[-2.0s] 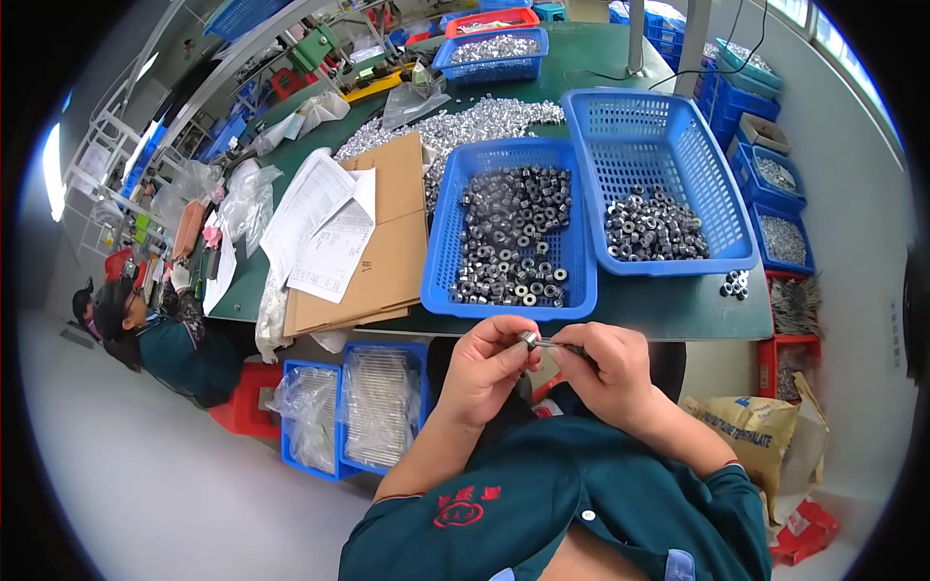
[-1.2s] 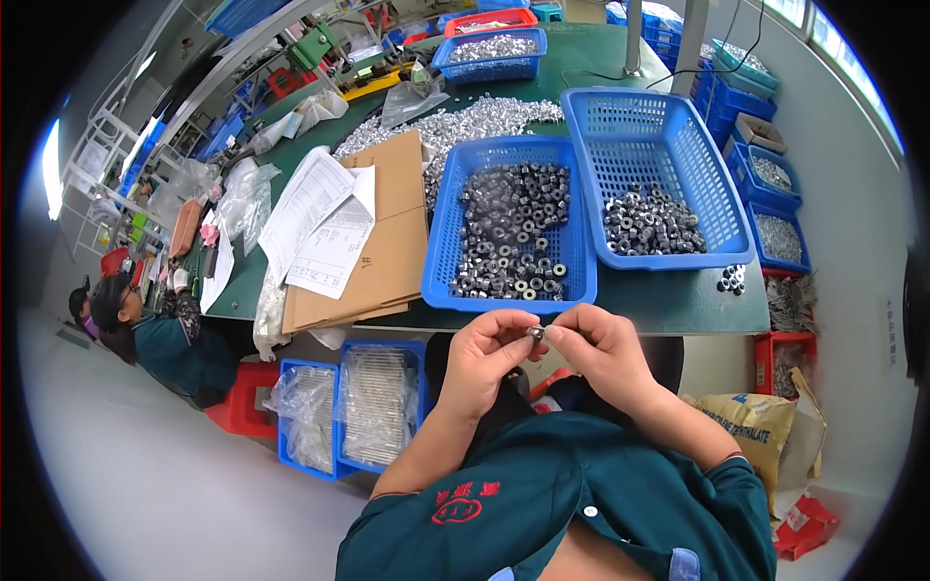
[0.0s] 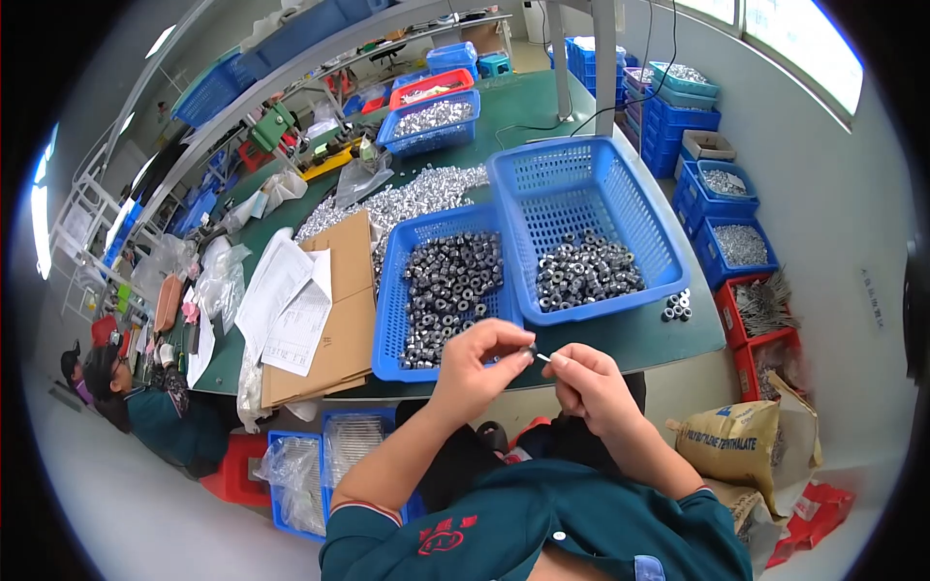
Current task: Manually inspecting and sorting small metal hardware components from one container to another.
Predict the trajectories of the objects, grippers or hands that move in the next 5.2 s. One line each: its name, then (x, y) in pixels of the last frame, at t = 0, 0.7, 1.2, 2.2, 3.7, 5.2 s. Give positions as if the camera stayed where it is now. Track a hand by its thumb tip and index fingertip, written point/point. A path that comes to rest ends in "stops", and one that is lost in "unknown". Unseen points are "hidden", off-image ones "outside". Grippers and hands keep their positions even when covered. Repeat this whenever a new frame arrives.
thin metal gauge pin: (545, 359) (571, 398) (546, 413) (537, 417) (523, 388) (594, 383)
small round metal nut: hidden hidden hidden (441, 286) (503, 390) hidden
left hand: (524, 356)/(528, 342) (568, 234)/(584, 227) (467, 317)/(474, 306) (435, 295)/(434, 279) (498, 399)/(509, 347) (593, 248)/(614, 235)
right hand: (557, 357)/(550, 373) (577, 399)/(573, 408) (551, 412)/(549, 421) (542, 419)/(544, 427) (533, 390)/(529, 400) (601, 388)/(597, 394)

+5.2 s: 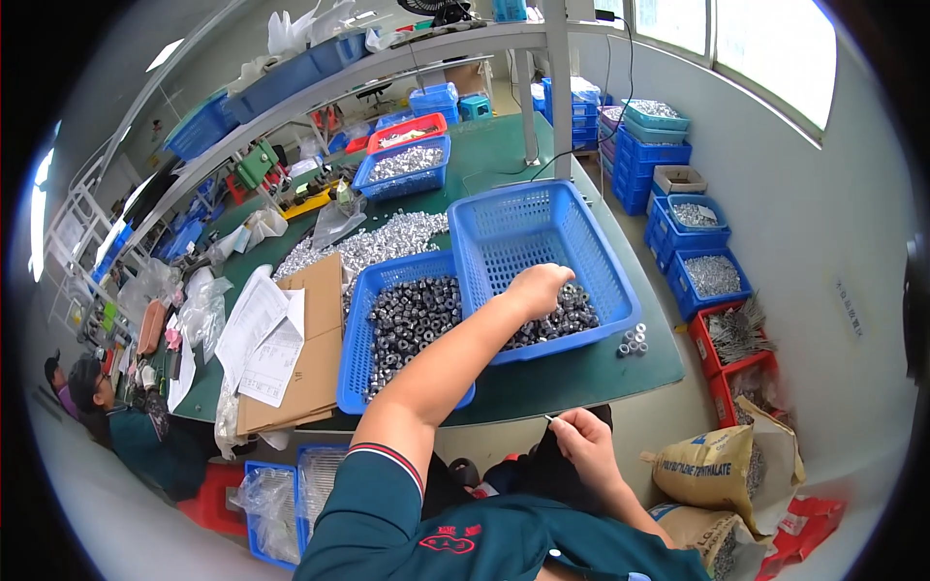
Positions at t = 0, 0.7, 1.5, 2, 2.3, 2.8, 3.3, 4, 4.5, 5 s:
thin metal gauge pin: (549, 418) (505, 439) (509, 443) (471, 425) (456, 422) (461, 426) (456, 434) (464, 428) hidden hidden
small round metal nut: hidden hidden (442, 343) (439, 407) (441, 423) (437, 423) (440, 429) (450, 428) hidden hidden
left hand: (551, 290)/(572, 276) (432, 349)/(440, 340) (443, 353)/(438, 342) (443, 421)/(438, 401) (442, 434)/(447, 410) (438, 433)/(430, 386) (437, 437)/(429, 388) (440, 432)/(455, 391) (484, 395)/(520, 362) (568, 301)/(586, 296)
right hand: (556, 423)/(553, 429) (511, 439)/(512, 446) (515, 444)/(516, 450) (477, 426)/(482, 427) (461, 426)/(466, 424) (468, 430)/(471, 426) (461, 436)/(468, 444) (476, 436)/(479, 434) (510, 395)/(509, 405) (550, 438)/(558, 441)

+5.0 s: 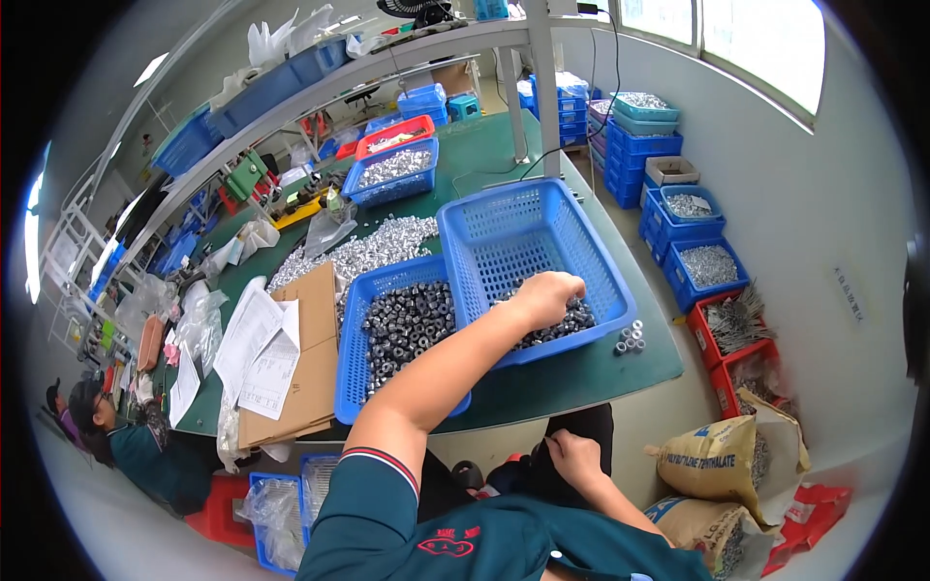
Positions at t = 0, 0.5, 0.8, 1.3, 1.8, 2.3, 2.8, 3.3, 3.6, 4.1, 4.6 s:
thin metal gauge pin: hidden hidden hidden hidden hidden hidden (461, 441) (424, 442) (431, 454) (434, 448) (425, 443)
small round metal nut: hidden hidden hidden hidden hidden (377, 359) (388, 420) (415, 445) (424, 456) (424, 449) (415, 438)
left hand: (560, 302)/(579, 295) (480, 283)/(488, 273) (411, 356)/(418, 347) (419, 366)/(421, 361) (418, 366)/(425, 358) (369, 368)/(371, 352) (378, 427)/(380, 410) (412, 457)/(406, 438) (423, 464)/(421, 448) (423, 458)/(422, 444) (409, 448)/(408, 414)
right hand: (550, 439)/(557, 442) (556, 439)/(563, 442) (554, 433)/(560, 437) (558, 430)/(566, 435) (560, 434)/(567, 436) (557, 434)/(564, 436) (465, 444)/(465, 437) (433, 445)/(430, 437) (454, 458)/(445, 448) (442, 450)/(448, 453) (432, 448)/(437, 443)

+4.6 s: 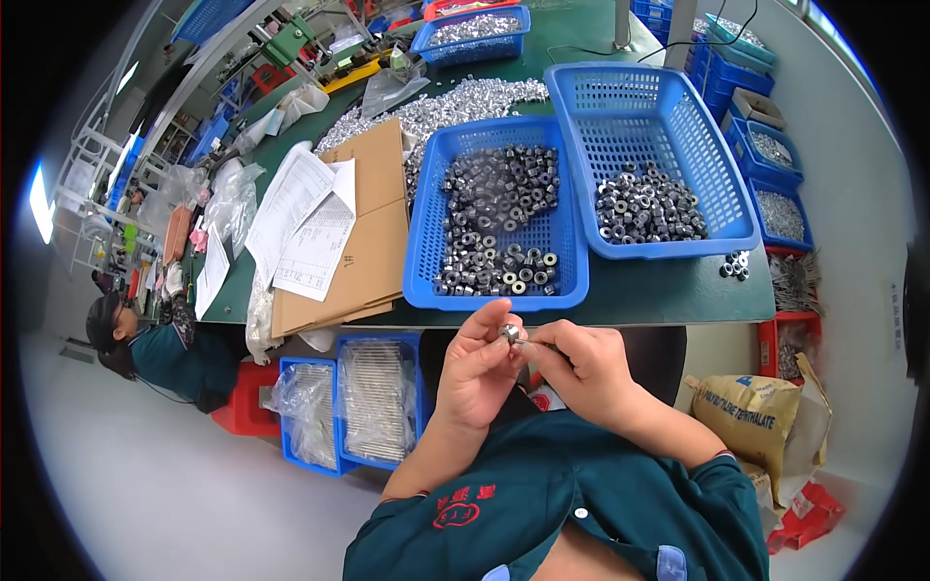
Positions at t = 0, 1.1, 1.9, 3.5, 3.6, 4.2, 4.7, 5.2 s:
thin metal gauge pin: (523, 341) (676, 311) (616, 354) (546, 355) (545, 353) (547, 360) (554, 361) (620, 342)
small round metal nut: hidden hidden hidden (526, 348) (527, 349) (535, 359) (542, 360) hidden
left hand: (501, 345)/(503, 301) (687, 212)/(695, 193) (505, 202)/(512, 193) (519, 359)/(516, 309) (521, 360)/(519, 310) (527, 364)/(531, 320) (530, 364)/(549, 324) (574, 348)/(616, 308)
right hand: (531, 348)/(538, 342) (680, 315)/(670, 326) (620, 355)/(614, 365) (549, 365)/(557, 359) (549, 365)/(558, 359) (557, 358)/(559, 372) (561, 366)/(565, 369) (592, 347)/(597, 343)

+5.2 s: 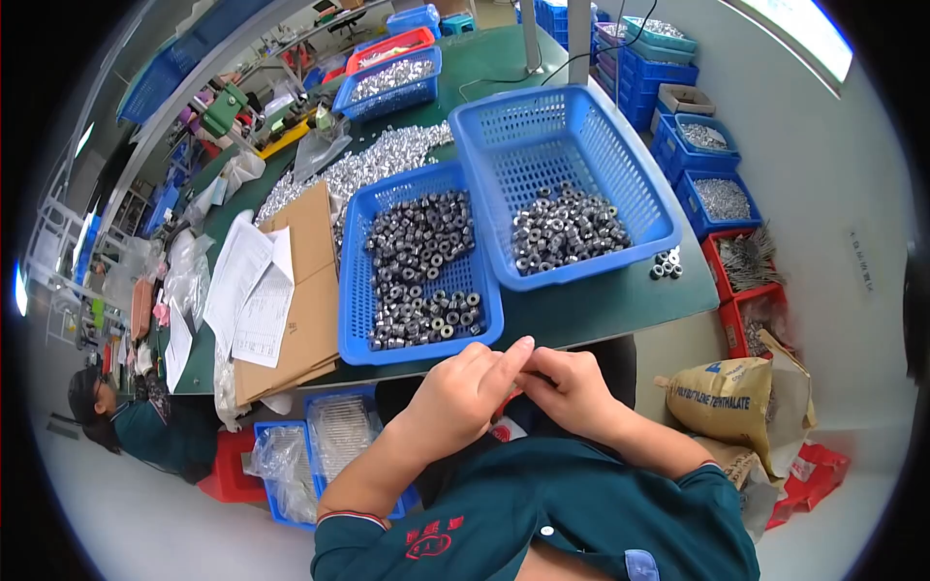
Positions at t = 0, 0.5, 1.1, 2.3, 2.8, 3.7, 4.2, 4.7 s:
thin metal gauge pin: (549, 367) (602, 340) (584, 367) (547, 390) (527, 377) (448, 385) (444, 373) (450, 381)
small round metal nut: hidden hidden hidden hidden (420, 331) (438, 383) (425, 371) (437, 381)
left hand: (497, 383)/(526, 340) (597, 236)/(618, 228) (589, 210)/(612, 208) (435, 297)/(443, 284) (413, 347)/(413, 314) (435, 391)/(436, 373) (422, 383)/(419, 364) (431, 390)/(424, 362)
right hand: (518, 378)/(523, 373) (606, 343)/(600, 350) (586, 369)/(584, 376) (550, 394)/(551, 396) (530, 382)/(536, 380) (464, 388)/(460, 386) (456, 376)/(460, 388) (461, 387)/(464, 384)

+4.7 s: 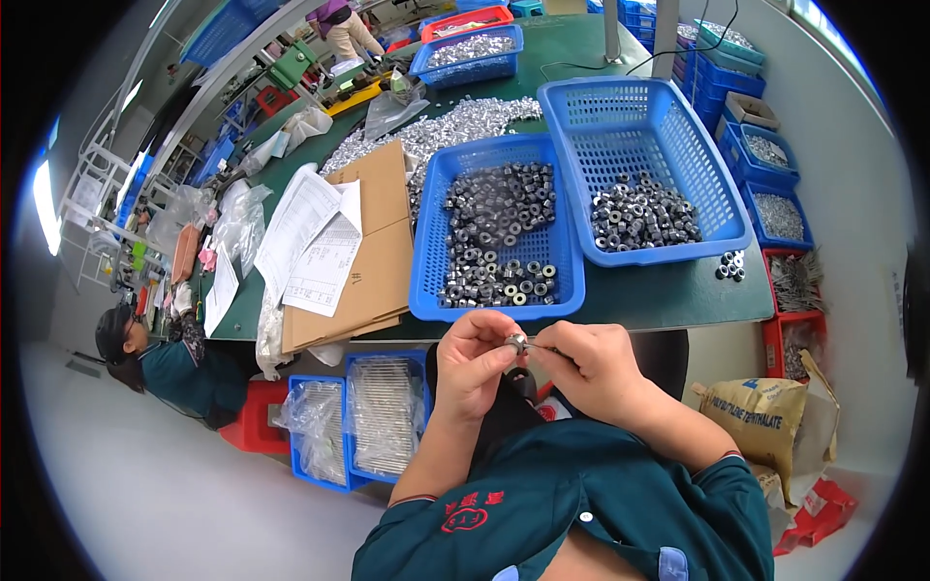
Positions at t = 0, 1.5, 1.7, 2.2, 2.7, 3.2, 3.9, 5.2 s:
thin metal gauge pin: (532, 344) (626, 355) (611, 376) (599, 381) (592, 360) (546, 370) (545, 388) (623, 349)
small round metal nut: hidden hidden hidden hidden (519, 295) (530, 368) (536, 385) hidden
left hand: (510, 351)/(507, 323) (618, 177)/(627, 168) (526, 226)/(532, 216) (499, 280)/(505, 267) (516, 308)/(516, 285) (527, 381)/(524, 344) (532, 393)/(535, 358) (606, 350)/(640, 322)
right hand: (542, 352)/(545, 349) (628, 357)/(625, 368) (614, 376)/(612, 383) (602, 381)/(601, 390) (595, 364)/(595, 368) (550, 379)/(555, 372) (552, 389)/(554, 394) (628, 353)/(619, 364)

